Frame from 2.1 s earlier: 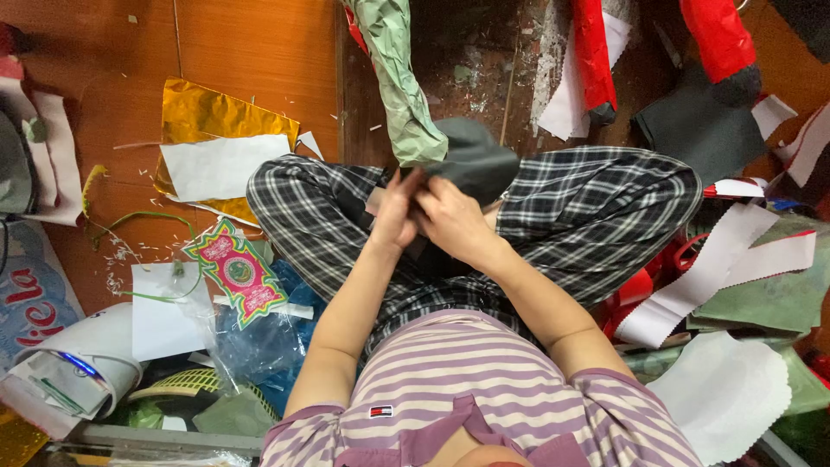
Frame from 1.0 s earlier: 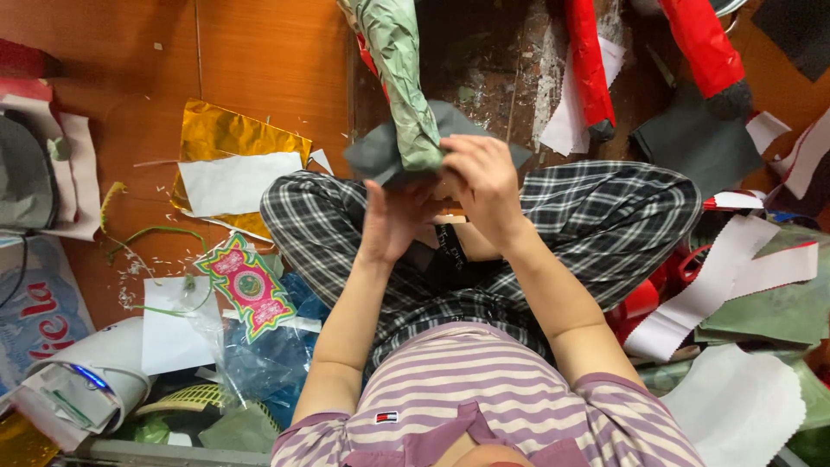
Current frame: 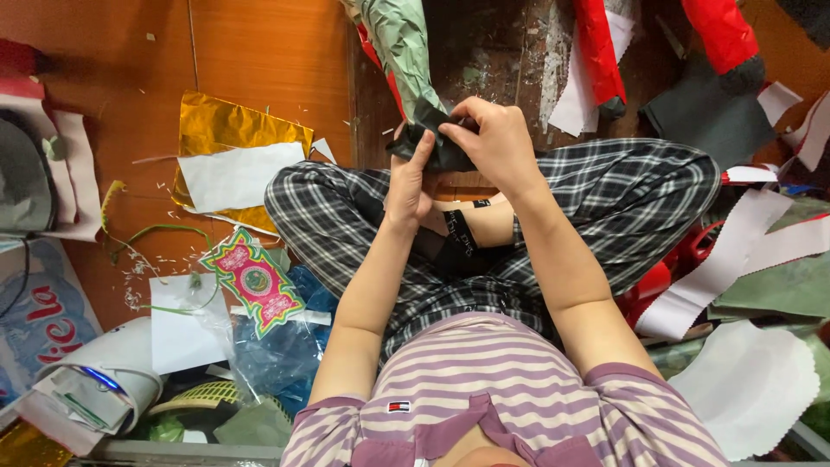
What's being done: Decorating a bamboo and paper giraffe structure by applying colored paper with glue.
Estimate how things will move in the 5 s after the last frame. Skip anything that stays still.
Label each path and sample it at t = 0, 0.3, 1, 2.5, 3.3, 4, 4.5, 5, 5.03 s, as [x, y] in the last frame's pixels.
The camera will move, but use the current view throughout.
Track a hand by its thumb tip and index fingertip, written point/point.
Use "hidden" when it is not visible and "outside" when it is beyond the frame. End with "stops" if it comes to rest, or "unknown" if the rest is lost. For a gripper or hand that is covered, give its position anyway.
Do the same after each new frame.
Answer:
bamboo and paper giraffe: [398, 39] [411, 43] [430, 6] outside outside outside outside outside outside
dark gray paper sheet: [432, 140] [444, 141] [466, 144] [457, 142] [374, 137] [397, 136] [409, 140] stops
red paper strip with white back: [716, 262] [716, 262] [716, 262] [716, 262] [736, 290] [752, 256] stops
left hand: [426, 135]/[424, 123] [432, 124]/[421, 100] [448, 129]/[443, 111] [461, 115]/[476, 92] [368, 104]/[385, 89] [396, 109]/[414, 92] [409, 114]/[424, 87] stops
right hand: [445, 125]/[453, 116] [441, 123]/[450, 110] [448, 185]/[444, 159] [741, 246]/[765, 243] [780, 288]/[773, 290] [791, 268]/[795, 259] [742, 254]/[769, 259] [756, 259]/[757, 264] [757, 259]/[759, 264]

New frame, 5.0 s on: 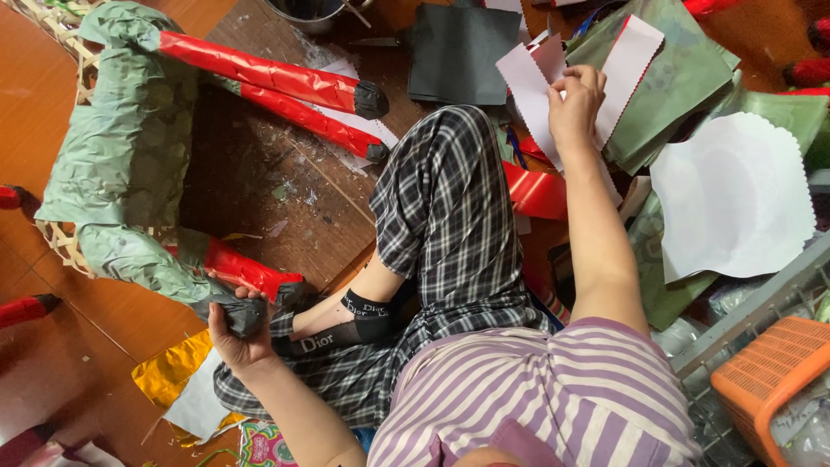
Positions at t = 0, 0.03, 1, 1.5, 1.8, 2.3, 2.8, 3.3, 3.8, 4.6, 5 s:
bamboo and paper giraffe: [123, 140] [123, 141] [109, 145] [116, 143] [114, 143] [106, 156] [96, 185] [66, 210] [76, 243] [60, 230] [130, 288]
dark gray paper sheet: [240, 315] [240, 316] [229, 319] [229, 317] [230, 319] [233, 319] [242, 326] [239, 338] [251, 332] [229, 308] [244, 310]
red paper strip with white back: [529, 97] [529, 97] [526, 122] [526, 122] [516, 93] [518, 95] [306, 76] [353, 108] [378, 126] [230, 354] [179, 341]
red paper strip with white back: [550, 54] [550, 54] [527, 54] stops
left hand: [212, 307]/[213, 276] [212, 306]/[214, 277] [199, 311]/[202, 281] [197, 310]/[201, 280] [199, 310]/[203, 284] [200, 312]/[212, 287] [208, 321]/[226, 304] [209, 330]/[220, 321] [222, 325]/[231, 314] [184, 310]/[192, 285] [174, 349]/[179, 307]
right hand: [548, 91]/[553, 93] [548, 91]/[553, 92] [576, 364]/[496, 363] [507, 101]/[508, 118] [526, 105]/[545, 80] [565, 85]/[563, 71] outside [264, 37]/[268, 30] [251, 16]/[246, 20] [183, 313]/[151, 322] [206, 315]/[171, 331]

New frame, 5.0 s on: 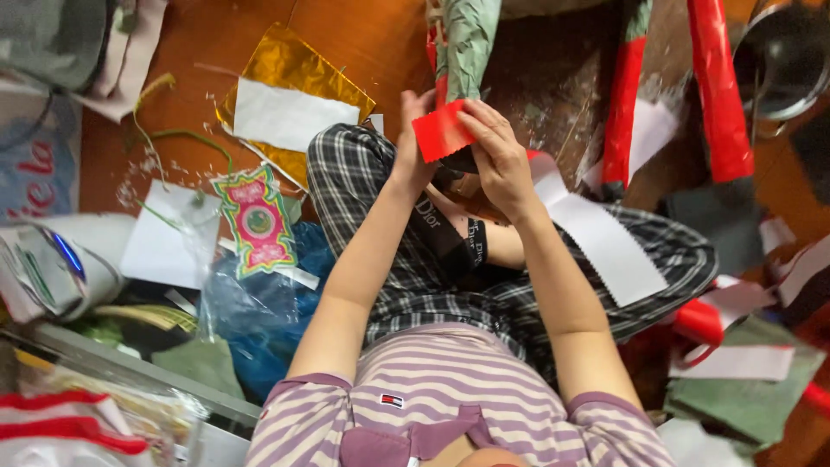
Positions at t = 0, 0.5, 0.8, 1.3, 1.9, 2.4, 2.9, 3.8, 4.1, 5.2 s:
bamboo and paper giraffe: [473, 32] [477, 48] [478, 50] [477, 51] [488, 46] [493, 34] [499, 26] outside [509, 1] [508, 5]
dark gray paper sheet: [459, 158] [470, 162] [470, 166] [471, 168] [480, 170] [487, 170] [476, 174] [464, 178] [459, 179] hidden
red paper strip with white back: [551, 195] [580, 160] [576, 169] [541, 121] [554, 128] [596, 123] [574, 155] [480, 1] [554, 120] [539, 115]
left hand: [405, 93]/[449, 85] [441, 130]/[447, 126] [436, 131]/[447, 131] [441, 136]/[445, 136] [480, 145]/[482, 129] [492, 147]/[489, 122] [452, 129]/[485, 132] [536, 113]/[588, 68] [467, 132]/[449, 102] [449, 114]/[473, 114]
right hand: [478, 141]/[463, 112] [525, 163]/[516, 158] [520, 145]/[503, 159] [521, 145]/[531, 133] [520, 146]/[536, 139] [595, 178]/[602, 162] [475, 122]/[508, 102] [484, 139]/[496, 116] [497, 123]/[486, 123] [456, 109]/[503, 82]

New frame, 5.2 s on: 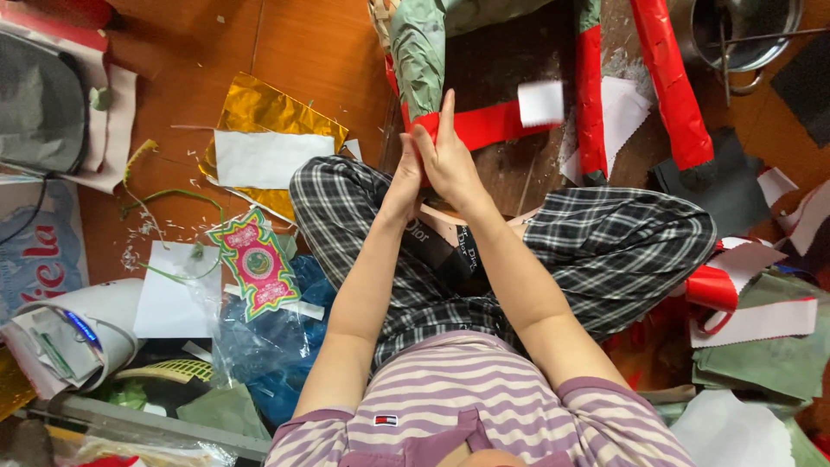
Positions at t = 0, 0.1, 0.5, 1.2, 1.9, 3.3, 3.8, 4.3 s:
bamboo and paper giraffe: [441, 19] [435, 20] [441, 23] [425, 41] [486, 11] outside outside outside
dark gray paper sheet: hidden hidden [447, 198] [442, 200] [436, 202] [436, 202] [430, 209] [431, 214]
red paper strip with white back: [482, 125] [487, 120] [469, 115] [466, 36] [474, 117] [493, 69] [463, 101] [418, 118]
left hand: [409, 134]/[436, 127] [399, 136]/[436, 134] [446, 167]/[401, 124] [482, 90]/[478, 47] [450, 145]/[428, 113] [456, 90]/[443, 45] [441, 127]/[411, 90] [435, 131]/[391, 92]
right hand: [413, 128]/[456, 92] [407, 131]/[454, 88] [418, 132]/[409, 133] [435, 142]/[439, 125] [462, 124]/[454, 130] [475, 104]/[464, 119] [475, 100]/[475, 100] [441, 113]/[446, 84]

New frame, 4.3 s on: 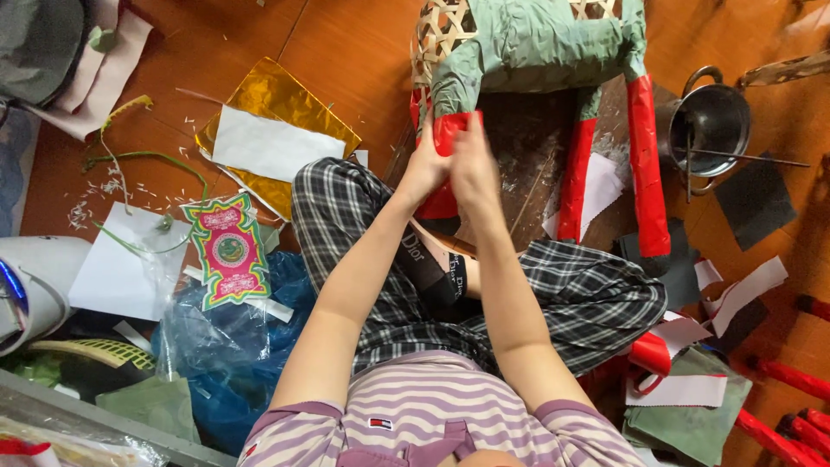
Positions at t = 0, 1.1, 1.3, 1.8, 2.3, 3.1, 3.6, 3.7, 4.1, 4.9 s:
bamboo and paper giraffe: [538, 45] [566, 25] [564, 27] [553, 29] [556, 29] outside outside outside outside [682, 84]
dark gray paper sheet: [438, 224] [455, 213] [452, 207] [455, 206] [452, 207] [596, 244] [540, 230] [533, 226] [529, 208] [554, 186]
red paper strip with white back: [450, 132] [456, 155] [453, 155] [452, 155] [451, 149] [616, 93] [560, 110] [546, 108] [549, 94] [584, 108]
left hand: [464, 148]/[429, 101] [453, 67]/[451, 59] [455, 70]/[450, 56] [437, 72]/[423, 28] [431, 52]/[413, 17] [451, 135]/[449, 70] [439, 135]/[427, 51] [434, 140]/[421, 61] [437, 123]/[420, 31] [395, 148]/[408, 142]
right hand: [475, 134]/[484, 109] [489, 95]/[467, 101] [482, 113]/[454, 115] [479, 107]/[443, 130] [477, 116]/[439, 131] [655, 212]/[619, 125] [559, 189]/[568, 117] [549, 185]/[562, 111] [543, 174]/[568, 98] [624, 303]/[634, 288]

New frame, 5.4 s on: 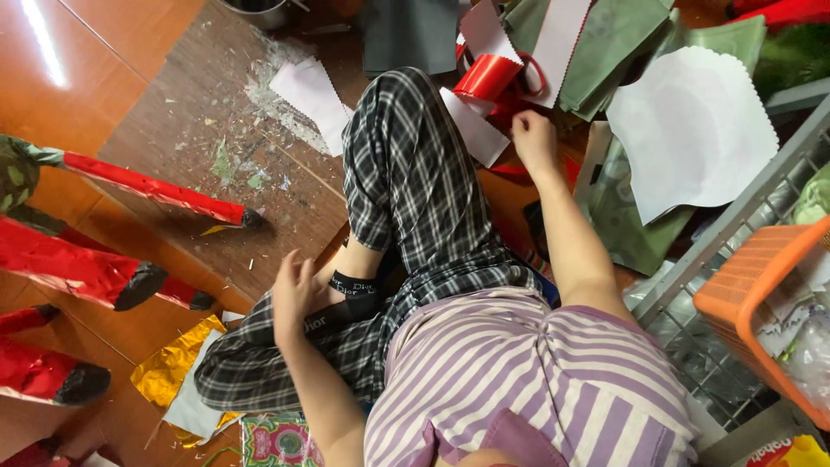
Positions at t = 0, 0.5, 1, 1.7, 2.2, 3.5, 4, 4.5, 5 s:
red paper strip with white back: [486, 80] [486, 80] [486, 80] [446, 82] [492, 70] [66, 255] [57, 260] [125, 268] [148, 259]
left hand: [306, 259]/[294, 249] [341, 225]/[331, 241] [338, 232]/[334, 241] [346, 237]/[343, 241] [294, 223]/[289, 221] [44, 256]/[14, 241] outside [127, 239]/[72, 199] [142, 235]/[141, 234]
right hand: [515, 115]/[513, 115] [515, 91]/[511, 91] [394, 131]/[393, 127] [448, 72]/[442, 63] [515, 57]/[523, 52] [117, 186]/[110, 186] [111, 190]/[101, 193] [149, 207]/[157, 207] [150, 222]/[165, 215]

